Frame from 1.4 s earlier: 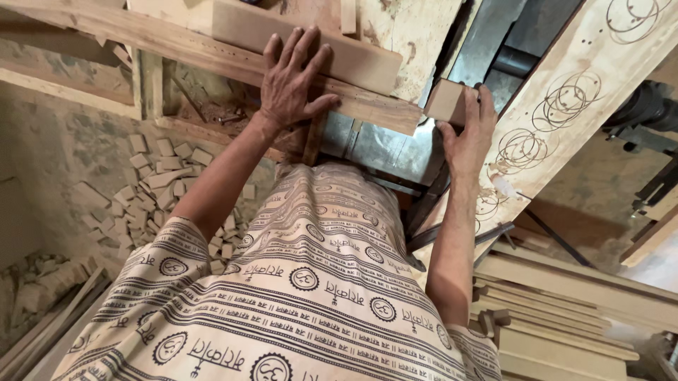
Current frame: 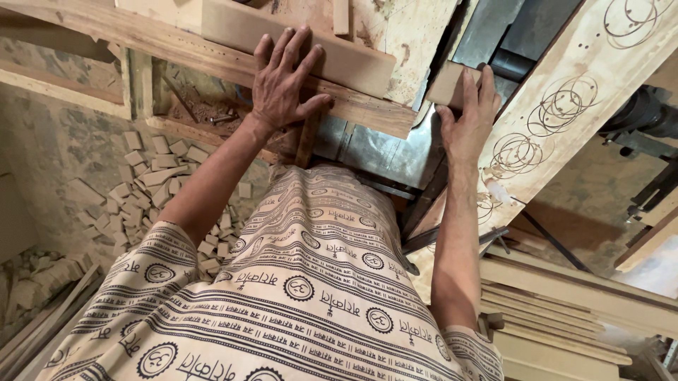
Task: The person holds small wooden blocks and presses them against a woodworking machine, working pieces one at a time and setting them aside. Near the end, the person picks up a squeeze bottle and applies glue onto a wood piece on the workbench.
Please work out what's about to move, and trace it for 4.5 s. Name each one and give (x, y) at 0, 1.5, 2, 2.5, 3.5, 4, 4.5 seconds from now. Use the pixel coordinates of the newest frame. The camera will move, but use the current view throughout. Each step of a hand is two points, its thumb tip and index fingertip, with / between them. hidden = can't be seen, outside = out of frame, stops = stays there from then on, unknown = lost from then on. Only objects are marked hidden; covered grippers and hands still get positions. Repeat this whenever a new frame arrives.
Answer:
small narrow pale wood block: (341, 17) (341, 17) (341, 17) (382, 61) (457, 143) (456, 143) (462, 145)
left hand: (331, 96)/(317, 44) (426, 90)/(459, 64) (419, 74)/(439, 33) outside (444, 147)/(463, 117) (449, 130)/(453, 119) (444, 123)/(457, 118)
right hand: (438, 111)/(466, 71) (467, 211)/(477, 216) (492, 217)/(498, 221) (453, 144)/(460, 139) (448, 158)/(452, 146) (448, 157)/(450, 143) (461, 158)/(440, 146)

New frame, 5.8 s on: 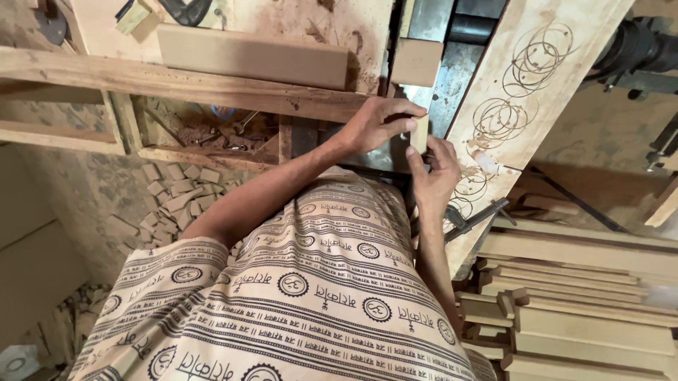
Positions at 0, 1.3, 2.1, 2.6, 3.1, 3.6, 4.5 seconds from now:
flat brown MDF block: (416, 62) (416, 62) (416, 62) (423, 62) (428, 61) stops
small narrow pale wood block: (420, 133) (439, 90) stops
left hand: (414, 124)/(423, 111) (370, 95)/(371, 80) (359, 92)/(364, 78) (418, 72)/(432, 52) (410, 68)/(422, 56) (411, 69)/(420, 59) (416, 64)/(425, 57)
right hand: (410, 150)/(425, 132) (428, 102)/(446, 91) (433, 103)/(448, 88) (435, 103)/(446, 86) stops

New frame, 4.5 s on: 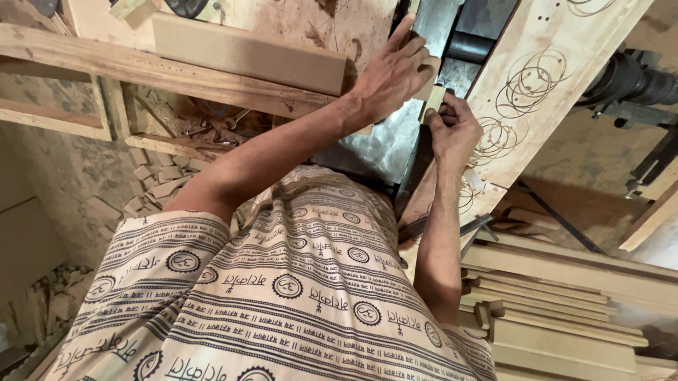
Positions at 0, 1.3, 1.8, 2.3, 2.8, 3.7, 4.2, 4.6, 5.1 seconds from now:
flat brown MDF block: (428, 74) (423, 62) (417, 57) (415, 59) (410, 57) (416, 60) (414, 60) (413, 59) (408, 60)
left hand: (414, 75)/(423, 69) (436, 93)/(445, 59) (418, 86)/(434, 58) (413, 81)/(428, 57) (419, 84)/(434, 58) (430, 88)/(437, 61) (427, 89)/(437, 61) (422, 90)/(435, 60) (413, 90)/(429, 62)
right hand: (432, 112)/(444, 95) (445, 113)/(456, 95) (433, 112)/(445, 95) (432, 106)/(445, 92) (435, 106)/(448, 94) (445, 107)/(455, 95) (440, 108)/(448, 100) (438, 111)/(447, 101) (431, 112)/(443, 101)

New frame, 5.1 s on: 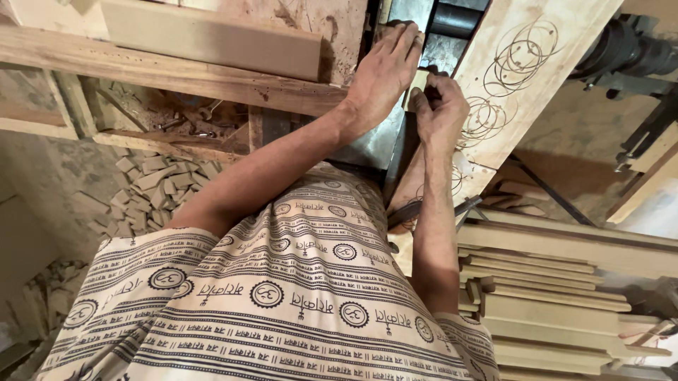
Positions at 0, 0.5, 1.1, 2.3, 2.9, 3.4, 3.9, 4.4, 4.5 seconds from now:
left hand: (397, 68)/(412, 37) (406, 66)/(419, 36) (424, 69)/(426, 38) (399, 71)/(415, 39) stops

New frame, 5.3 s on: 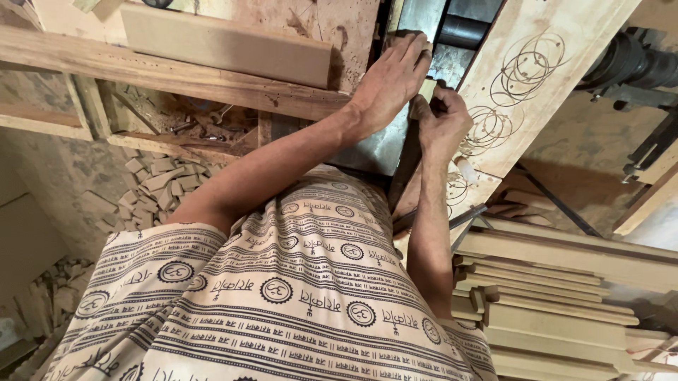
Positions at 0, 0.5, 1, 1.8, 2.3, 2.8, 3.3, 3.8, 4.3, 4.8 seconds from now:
flat brown MDF block: (397, 43) (402, 53) (409, 57) (398, 45) (397, 45) (405, 52) (404, 54) (399, 47) stops
left hand: (401, 76)/(423, 48) (433, 82)/(435, 52) (439, 82)/(442, 49) (401, 77)/(425, 39) (404, 80)/(424, 45) (426, 91)/(437, 53) (432, 85)/(441, 51) (410, 78)/(427, 41) (401, 72)/(421, 39) (403, 73)/(422, 41)
right hand: (420, 99)/(432, 92) (436, 97)/(443, 95) (444, 98)/(447, 101) (421, 100)/(434, 93) (418, 102)/(435, 93) (436, 101)/(445, 90) (435, 99)/(447, 90) (422, 102)/(437, 88) (415, 98)/(433, 88) (416, 96)/(435, 86)

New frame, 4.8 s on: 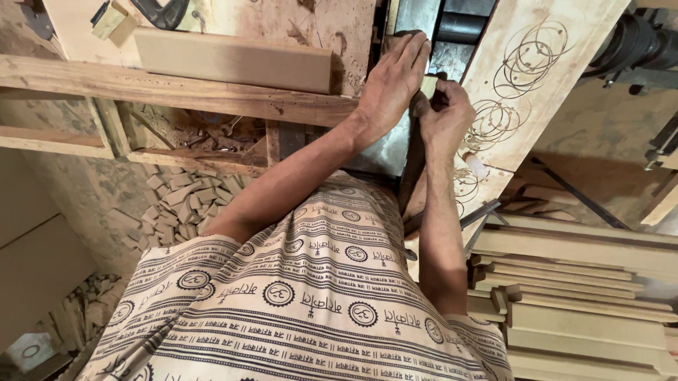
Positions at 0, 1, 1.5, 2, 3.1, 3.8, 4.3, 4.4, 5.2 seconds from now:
flat brown MDF block: (396, 45) (396, 46) (395, 46) (394, 46) (396, 47) (399, 49) (357, 40) (344, 37) (258, 18)
left hand: (405, 74)/(422, 41) (405, 75)/(422, 41) (404, 76)/(423, 41) (404, 77)/(422, 41) (404, 72)/(423, 40) (404, 73)/(423, 40) (409, 77)/(430, 39) (409, 80)/(431, 40) (278, 27)/outside

